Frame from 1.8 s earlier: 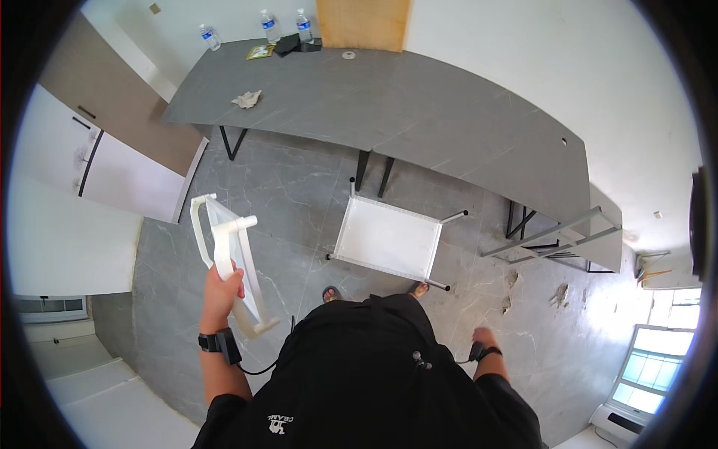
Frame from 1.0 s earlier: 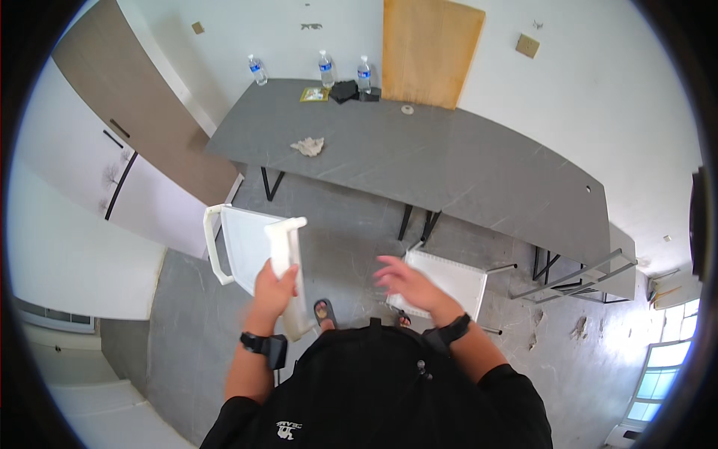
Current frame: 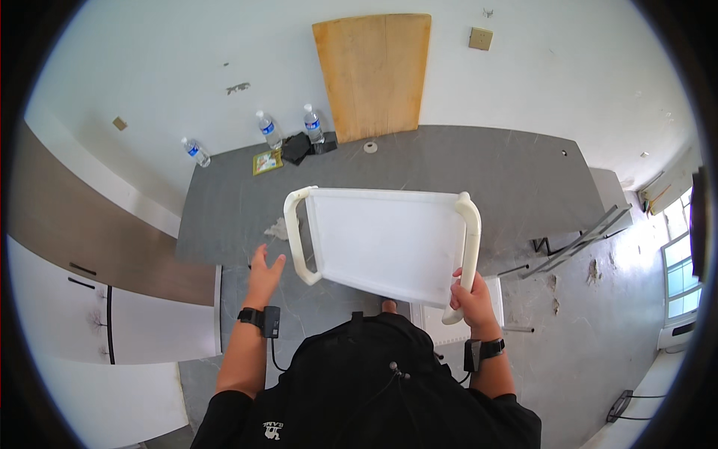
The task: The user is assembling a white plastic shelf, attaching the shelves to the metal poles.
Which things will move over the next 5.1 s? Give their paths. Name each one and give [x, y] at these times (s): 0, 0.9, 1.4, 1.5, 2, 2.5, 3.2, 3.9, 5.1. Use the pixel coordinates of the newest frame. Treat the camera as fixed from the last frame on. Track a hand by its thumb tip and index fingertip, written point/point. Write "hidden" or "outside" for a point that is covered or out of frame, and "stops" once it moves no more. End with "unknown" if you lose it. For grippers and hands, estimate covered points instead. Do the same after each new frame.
white plastic shelf tray: [384, 241] [381, 218] [386, 231] [383, 230] [384, 222] [381, 220] [380, 221] [377, 225] [357, 218]
cream plastic shelf handle: [471, 253] [456, 218] [461, 235] [458, 233] [459, 231] [454, 221] [453, 224] [449, 233] [424, 232]
crumpled gray rag: [277, 229] [277, 229] [256, 242] [228, 245] [219, 242] stops
left hand: [281, 255]/[263, 243] [298, 227]/[299, 224] [257, 252]/[252, 247] [235, 248]/[229, 247] [303, 219]/[303, 222] [311, 218]/[310, 224] [304, 213]/[310, 227] [309, 208]/[312, 224] [291, 199]/[292, 213]
right hand: [453, 285]/[455, 272] [450, 230]/[449, 230] [455, 242]/[456, 246] [456, 241]/[458, 242] [402, 224]/[408, 207] [324, 234]/[326, 213] [319, 254]/[312, 228] [321, 248]/[312, 225] [385, 229]/[389, 213]

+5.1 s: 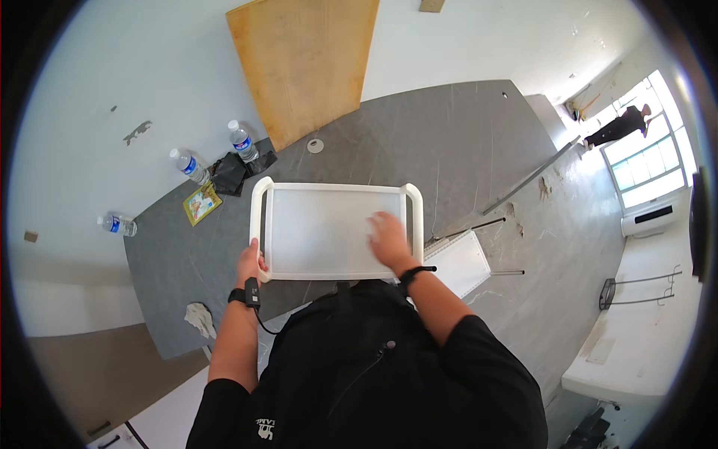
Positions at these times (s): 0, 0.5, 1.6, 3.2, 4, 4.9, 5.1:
white plastic shelf tray: [335, 231] [333, 229] [301, 223] [282, 224] [300, 222] [311, 215] [311, 216]
cream plastic shelf handle: [418, 229] [416, 229] [375, 204] [363, 226] [361, 247] [375, 243] [374, 245]
left hand: [252, 236]/[259, 250] [250, 226]/[252, 241] [369, 263]/[363, 239] [304, 262]/[313, 260] [344, 260]/[322, 241] [365, 254]/[351, 257] [362, 256]/[347, 259]
right hand: [371, 234]/[371, 217] [411, 261]/[405, 240] [378, 266]/[373, 253] [345, 275]/[339, 258] [356, 257]/[344, 240] [363, 251]/[359, 233] [364, 254]/[356, 233]

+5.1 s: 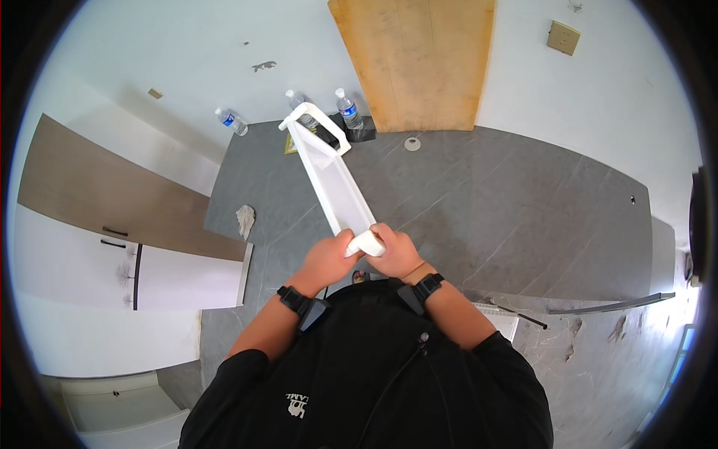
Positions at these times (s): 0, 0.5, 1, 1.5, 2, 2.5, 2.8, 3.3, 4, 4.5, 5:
white plastic shelf tray: [334, 189] [333, 202] [364, 192] [370, 187] [357, 188] [362, 193] stops
cream plastic shelf handle: [368, 244] [344, 262] [332, 239] [311, 214] [301, 203] [296, 210] [297, 211] [298, 212] [290, 204] [288, 214] [284, 211]
left hand: [362, 249]/[350, 243] [308, 263]/[304, 247] [299, 228]/[300, 213] [314, 224]/[322, 221] [312, 215]/[313, 215] [306, 221]/[307, 226] [307, 222]/[308, 228] [309, 228]/[309, 227] [302, 234]/[298, 222] [300, 257]/[301, 244] [303, 252]/[301, 243]
right hand: [366, 249]/[370, 228] [386, 264]/[386, 255] [361, 261]/[349, 234] [315, 245]/[320, 221] [331, 240]/[324, 221] [320, 253]/[311, 235] [319, 254]/[311, 235] [319, 257]/[310, 235] [315, 250]/[308, 231] [310, 249]/[301, 228] [312, 250]/[300, 231]

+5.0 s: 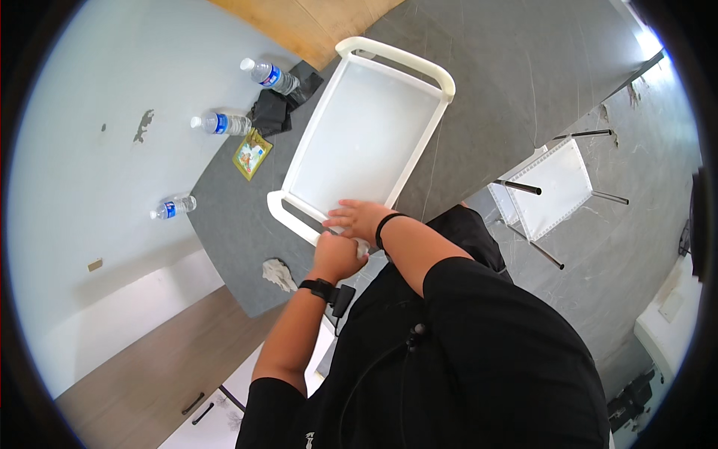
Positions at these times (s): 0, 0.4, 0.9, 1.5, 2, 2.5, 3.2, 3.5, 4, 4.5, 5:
white plastic shelf tray: [362, 140] [357, 137] [363, 140] [381, 133] [395, 166] [431, 161] [433, 157] [434, 159] [431, 159] stops
cream plastic shelf handle: [306, 232] [301, 231] [312, 230] [370, 225] [343, 250] [357, 229] [354, 226] [357, 229] [357, 227] [356, 219] [347, 195]
left hand: [364, 251]/[353, 245] [360, 251]/[347, 246] [308, 216]/[281, 207] [327, 203]/[315, 201] [311, 212]/[300, 201] [338, 175]/[336, 174] [339, 180]/[339, 178] [340, 183]/[341, 180] [340, 180]/[340, 178] [336, 171]/[333, 168] [329, 161]/[324, 159]
right hand: [367, 238]/[338, 233] [359, 236]/[332, 232] [375, 235]/[341, 231] [408, 216]/[382, 224] [365, 196]/[342, 184] [342, 177]/[332, 153] [338, 168]/[336, 140] [339, 170]/[335, 143] [339, 173]/[334, 144] [356, 202]/[352, 183] [352, 222]/[357, 203]

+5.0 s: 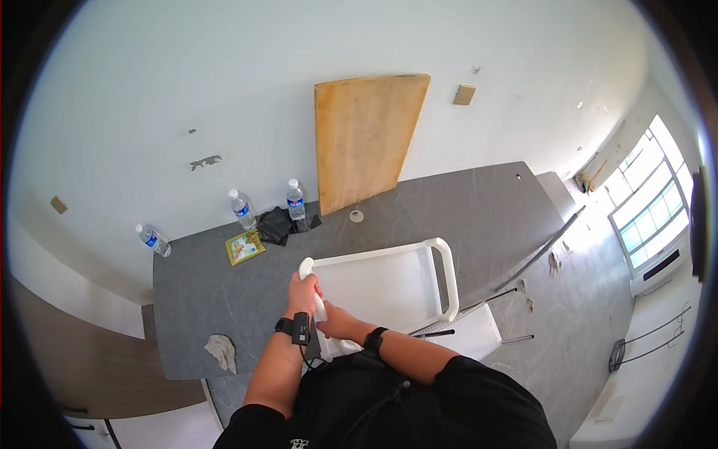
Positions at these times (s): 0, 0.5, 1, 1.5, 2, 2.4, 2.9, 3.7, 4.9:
white plastic shelf tray: [379, 292] [361, 258] [346, 265] [350, 269] [349, 267] [350, 266] [357, 276] [347, 278] [347, 269]
cream plastic shelf handle: [317, 303] [312, 314] [333, 325] [342, 330] [345, 328] [347, 317] [348, 327] [319, 315] [306, 303]
left hand: [314, 275]/[310, 273] [295, 292]/[291, 292] [302, 323]/[304, 327] [312, 328]/[311, 312] [315, 325]/[316, 309] [320, 325]/[317, 308] [317, 324]/[316, 307] [324, 325]/[316, 323] [313, 313]/[297, 314]
right hand: [316, 322]/[320, 312] [323, 323]/[322, 313] [346, 333]/[342, 326] [351, 333]/[350, 327] [352, 330]/[351, 324] [355, 317]/[353, 313] [352, 333]/[356, 325] [314, 325]/[321, 314] [306, 314]/[306, 303]

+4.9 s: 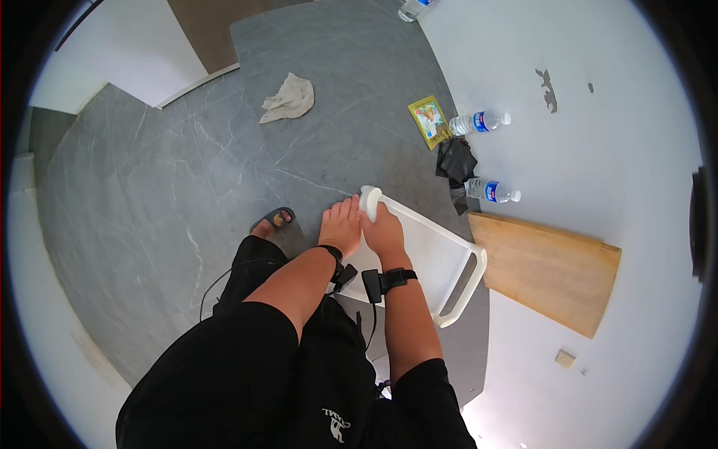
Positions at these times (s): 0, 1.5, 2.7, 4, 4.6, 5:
white plastic shelf tray: [420, 260] [403, 261] [399, 253] [401, 254] [392, 233] [391, 220]
cream plastic shelf handle: [372, 209] [403, 192] [436, 193] [380, 234] [366, 186] [367, 164]
left hand: [358, 215]/[354, 194] [385, 205]/[378, 194] [390, 206]/[378, 194] [340, 227]/[338, 226] [343, 189]/[335, 186] [341, 163]/[333, 155]
right hand: [360, 211]/[372, 206] [392, 189]/[402, 193] [424, 187]/[433, 193] [363, 259]/[371, 253] [403, 306]/[406, 301] [399, 343]/[403, 339]

